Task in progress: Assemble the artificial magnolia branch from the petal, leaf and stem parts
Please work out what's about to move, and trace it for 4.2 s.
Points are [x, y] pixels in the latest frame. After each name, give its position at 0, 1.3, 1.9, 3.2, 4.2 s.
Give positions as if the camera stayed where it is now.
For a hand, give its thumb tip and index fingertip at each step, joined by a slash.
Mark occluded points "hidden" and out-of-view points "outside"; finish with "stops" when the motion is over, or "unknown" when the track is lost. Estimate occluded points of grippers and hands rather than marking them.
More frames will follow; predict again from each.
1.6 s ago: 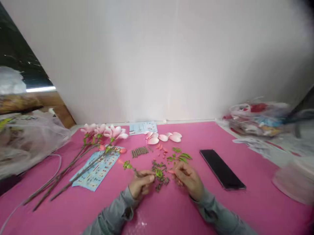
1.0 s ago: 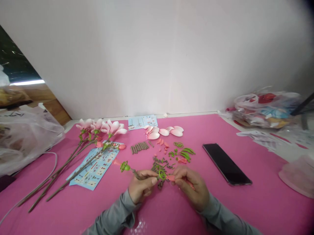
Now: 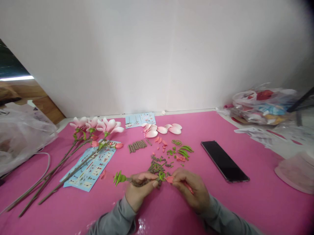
forked magnolia branch with green calyxes: [137, 183] [141, 214] [142, 221] hidden hidden
coral pink petal: [170, 179] [172, 183] [168, 174] outside outside
coral pink petal: [189, 187] [191, 181] [195, 172] hidden hidden
left hand: [158, 181]/[158, 180] [162, 191]/[165, 194] [160, 186]/[163, 187] outside outside
right hand: [175, 181]/[176, 188] [175, 183]/[172, 185] [185, 160]/[179, 157] unknown

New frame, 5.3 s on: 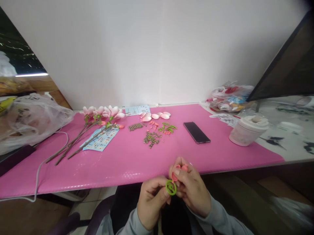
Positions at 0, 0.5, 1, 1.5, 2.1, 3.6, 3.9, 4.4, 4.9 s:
forked magnolia branch with green calyxes: [162, 212] [160, 216] [162, 218] [174, 210] [162, 200] [171, 195] stops
coral pink petal: [175, 175] [178, 173] [175, 174] [170, 173] [155, 162] [163, 175] [164, 177] stops
coral pink petal: [184, 168] [189, 171] [187, 172] [183, 174] [172, 162] [173, 189] stops
left hand: [171, 186]/[174, 197] [167, 183]/[170, 191] [170, 186]/[172, 197] [170, 183]/[169, 188] [153, 169]/[156, 182] [164, 184]/[164, 190] [165, 186]/[165, 193] stops
right hand: [174, 167]/[176, 178] [177, 164]/[181, 175] [175, 167]/[179, 177] [169, 171]/[171, 174] [170, 159]/[167, 159] [168, 180]/[174, 188] stops

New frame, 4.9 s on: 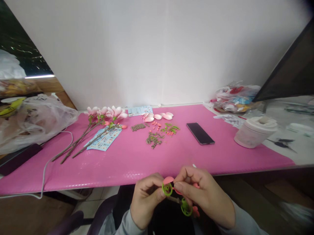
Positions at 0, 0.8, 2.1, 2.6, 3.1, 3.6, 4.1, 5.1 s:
forked magnolia branch with green calyxes: [175, 199] [176, 202] [162, 175] [160, 168] [154, 170] [152, 170] [155, 171] [172, 197]
coral pink petal: [168, 180] [173, 186] [153, 177] [163, 195] [171, 210] [177, 213] [172, 207] hidden
coral pink petal: [179, 191] [180, 195] [155, 165] [160, 177] [163, 187] [167, 190] [167, 184] hidden
coral pink petal: [196, 186] [197, 188] [186, 177] [177, 190] [177, 197] [178, 198] [185, 202] [180, 209]
left hand: [168, 188]/[168, 194] [172, 193]/[173, 196] [160, 182]/[163, 184] [166, 193]/[168, 196] [168, 194]/[172, 199] [170, 196]/[177, 198] [169, 194]/[175, 200] [176, 198]/[177, 203]
right hand: [173, 181]/[178, 189] [173, 186]/[176, 192] [184, 172]/[178, 171] [175, 187]/[183, 192] [175, 193]/[184, 198] [175, 192]/[186, 200] [188, 179]/[181, 187] [185, 211]/[181, 178]

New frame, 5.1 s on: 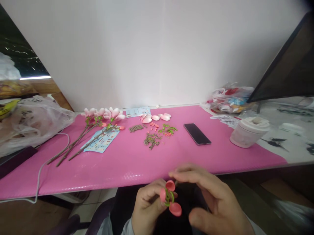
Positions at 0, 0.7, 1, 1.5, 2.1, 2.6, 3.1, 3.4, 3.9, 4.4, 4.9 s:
forked magnolia branch with green calyxes: [168, 196] [171, 200] [169, 204] [171, 208] [170, 206] [166, 176] [157, 173] [159, 173] [163, 175] [155, 172] [162, 174]
coral pink petal: [175, 209] [175, 204] [175, 202] [178, 206] [176, 202] [174, 201] [167, 197] [167, 197] [172, 201] hidden hidden
left hand: [171, 198]/[173, 202] [172, 199]/[175, 204] [172, 202]/[175, 205] [178, 205]/[180, 205] [174, 201]/[178, 203] [174, 202]/[175, 202] [168, 198]/[169, 200] [167, 198]/[170, 200] [164, 196]/[168, 199] [167, 197]/[170, 198] [174, 205]/[181, 204]
right hand: [180, 210]/[176, 178] [174, 207]/[168, 183] [173, 202]/[168, 192] [171, 215]/[169, 200] [173, 205]/[168, 196] [171, 209]/[164, 187] [172, 198]/[167, 190] [170, 197]/[167, 193] [174, 201]/[173, 204] [170, 208]/[171, 213] [177, 198]/[175, 200]

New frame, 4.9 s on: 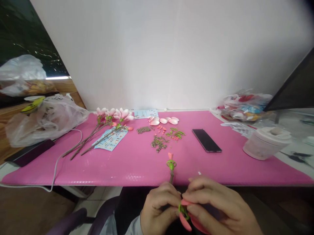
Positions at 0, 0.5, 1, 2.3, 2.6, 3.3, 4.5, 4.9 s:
forked magnolia branch with green calyxes: [172, 179] [159, 178] [145, 163] [152, 132] [148, 131] [142, 131] [138, 131] [140, 129]
left hand: [184, 211]/[192, 212] [149, 177]/[153, 184] [129, 152]/[130, 154] [156, 134]/[155, 136] [151, 132]/[150, 134] [144, 132]/[144, 134] [142, 130]/[140, 131] [141, 129]/[142, 132]
right hand: [189, 204]/[187, 207] [189, 184]/[188, 189] [151, 167]/[151, 164] [155, 131]/[154, 134] [163, 128]/[163, 130] [172, 124]/[172, 126] [164, 134]/[163, 137] [151, 126]/[152, 128]

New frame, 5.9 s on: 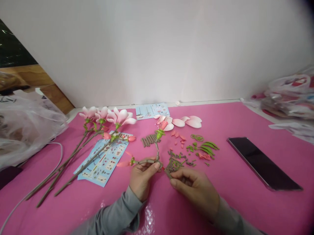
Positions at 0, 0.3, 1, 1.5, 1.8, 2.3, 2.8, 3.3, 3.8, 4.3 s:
forked magnolia branch with green calyxes: [155, 161] [156, 162] [159, 165] [148, 156] [150, 157] [145, 156] [145, 157] [149, 161] [156, 162] [159, 163]
short brown stem piece: [168, 174] [168, 176] [169, 174] [160, 171] [161, 170] [159, 169] [160, 169] [164, 175] [168, 180] [170, 180]
left hand: [160, 164]/[158, 161] [161, 165]/[159, 163] [164, 167]/[162, 165] [159, 163]/[159, 160] [162, 166]/[159, 156] [157, 163]/[151, 154] [159, 163]/[150, 148] [161, 168]/[152, 150] [167, 171]/[162, 153] [170, 173]/[168, 169]
right hand: [171, 180]/[170, 183] [171, 182]/[170, 186] [171, 180]/[171, 184] [173, 191]/[167, 193] [165, 216]/[171, 222] [194, 188]/[196, 195] [203, 166]/[199, 167] [207, 171]/[201, 172] [199, 178]/[192, 177] [200, 167]/[197, 168]

